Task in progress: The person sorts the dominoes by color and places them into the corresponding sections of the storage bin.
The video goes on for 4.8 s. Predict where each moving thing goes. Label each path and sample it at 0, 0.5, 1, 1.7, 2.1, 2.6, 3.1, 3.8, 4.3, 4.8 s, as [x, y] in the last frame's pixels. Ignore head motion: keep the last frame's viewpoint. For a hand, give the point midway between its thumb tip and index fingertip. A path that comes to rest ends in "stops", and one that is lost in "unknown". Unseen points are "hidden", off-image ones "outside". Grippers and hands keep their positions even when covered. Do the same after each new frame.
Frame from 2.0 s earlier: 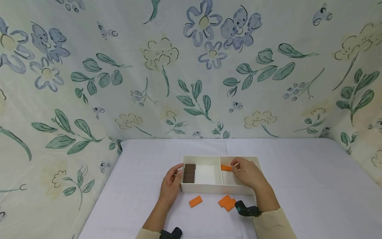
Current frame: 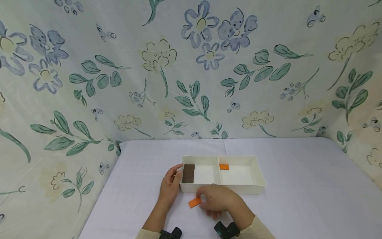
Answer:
orange domino: [195, 202] [195, 206] [195, 206] [190, 208] [190, 204] [188, 210] [209, 173] [229, 178] [227, 177] [226, 172]
right hand: [201, 205] [205, 210] [205, 209] [199, 210] [199, 208] [197, 211] [216, 176] [237, 175] [235, 179] [236, 174]

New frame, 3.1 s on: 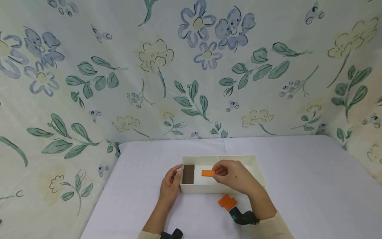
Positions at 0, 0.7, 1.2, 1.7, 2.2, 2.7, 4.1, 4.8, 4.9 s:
orange domino: [208, 173] [229, 177] [227, 177] [226, 172] stops
right hand: [216, 176] [236, 175] [235, 179] [236, 173] [233, 171] [233, 171] [233, 187] [239, 209] [239, 210]

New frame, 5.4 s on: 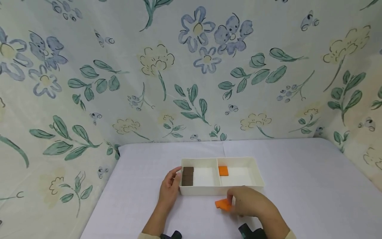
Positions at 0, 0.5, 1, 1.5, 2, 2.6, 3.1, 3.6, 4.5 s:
orange domino: [226, 207] [225, 181] [229, 177] [234, 176] [232, 177] [225, 177] stops
right hand: [234, 210] [231, 186] [235, 180] [240, 178] [238, 177] [232, 174] [232, 172] [231, 172] [226, 179]

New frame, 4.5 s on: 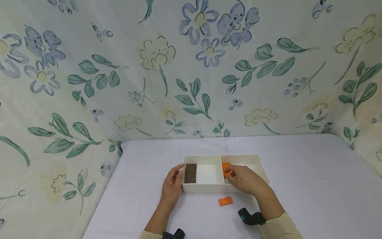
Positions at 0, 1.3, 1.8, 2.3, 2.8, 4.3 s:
orange domino: [226, 201] [224, 206] [224, 206] [221, 197] [226, 176] [232, 172]
right hand: [229, 177] [235, 211] [236, 212] [230, 200] [233, 180] [238, 173]

